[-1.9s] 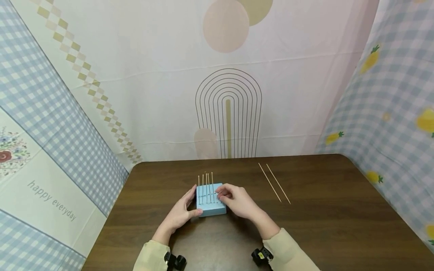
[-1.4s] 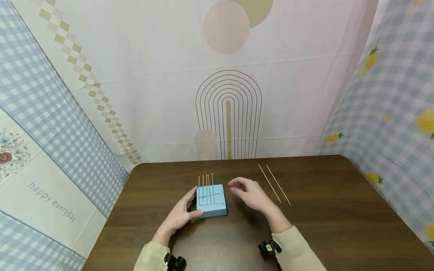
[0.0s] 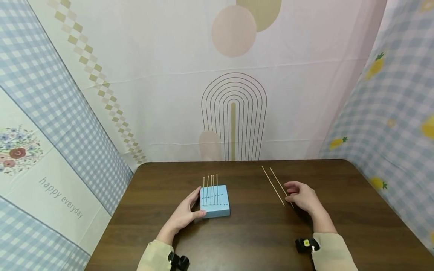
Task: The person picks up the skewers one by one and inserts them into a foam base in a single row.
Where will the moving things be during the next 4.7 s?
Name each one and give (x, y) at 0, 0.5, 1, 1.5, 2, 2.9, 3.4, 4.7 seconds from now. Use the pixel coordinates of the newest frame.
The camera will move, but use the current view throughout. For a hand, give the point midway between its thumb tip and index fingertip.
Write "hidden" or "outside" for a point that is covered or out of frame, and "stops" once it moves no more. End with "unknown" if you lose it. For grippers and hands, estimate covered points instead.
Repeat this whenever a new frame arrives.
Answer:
thin wooden skewer: (282, 187) (282, 187) (283, 187) (285, 189) (282, 183) (274, 171) (257, 171) (227, 175)
right hand: (286, 192) (286, 192) (287, 192) (289, 192) (286, 189) (270, 181) (253, 183) (224, 188)

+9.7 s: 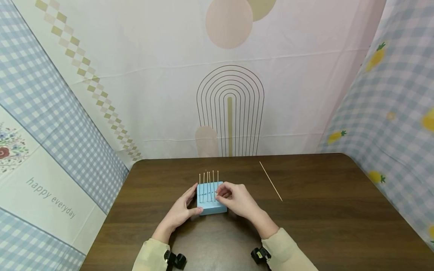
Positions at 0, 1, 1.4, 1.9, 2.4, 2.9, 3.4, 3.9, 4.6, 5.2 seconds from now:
right hand: (218, 196) (218, 196) (218, 196) (218, 196) (222, 195) (243, 184) (274, 184) (277, 187) (277, 189) (279, 190)

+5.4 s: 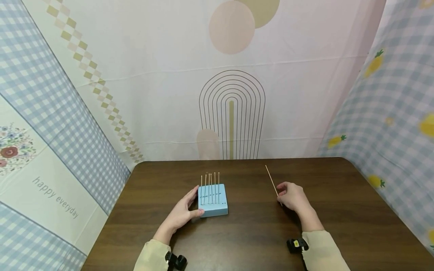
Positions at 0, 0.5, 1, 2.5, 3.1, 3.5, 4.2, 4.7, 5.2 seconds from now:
thin wooden skewer: (273, 185) (271, 186) (271, 186) (232, 178) (229, 180) (226, 184) stops
right hand: (280, 194) (279, 192) (278, 191) (231, 190) (228, 192) (226, 196) stops

